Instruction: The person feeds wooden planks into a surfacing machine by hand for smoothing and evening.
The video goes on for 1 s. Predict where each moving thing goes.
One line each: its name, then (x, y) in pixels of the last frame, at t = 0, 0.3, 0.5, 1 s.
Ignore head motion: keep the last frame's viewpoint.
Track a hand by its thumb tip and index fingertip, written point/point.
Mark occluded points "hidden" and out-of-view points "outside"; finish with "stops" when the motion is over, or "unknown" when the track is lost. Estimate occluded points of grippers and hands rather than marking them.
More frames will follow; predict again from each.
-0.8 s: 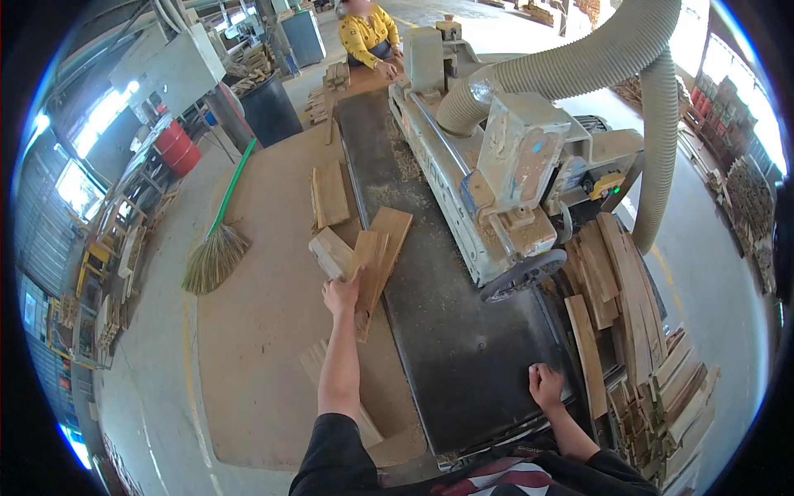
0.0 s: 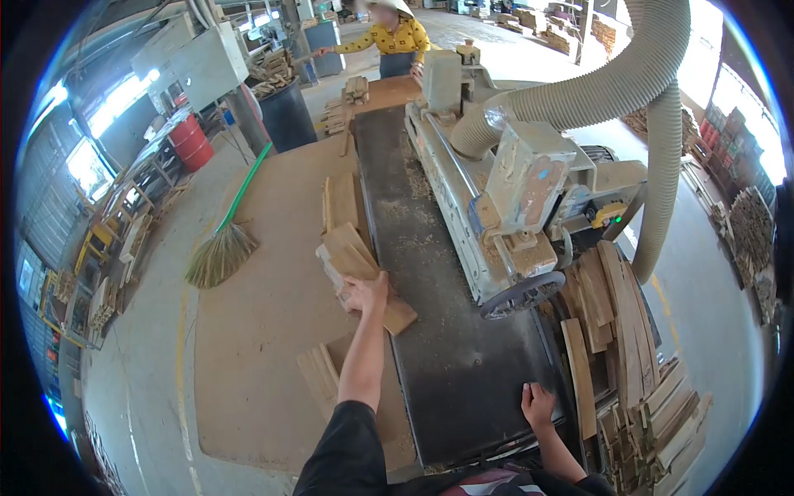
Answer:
small stack of brown wooden planks: (368, 278) (364, 273) (362, 269) (350, 274)
left hand: (386, 273)/(338, 273) (384, 266)/(338, 257) (376, 262)/(329, 253) (360, 268)/(315, 253)

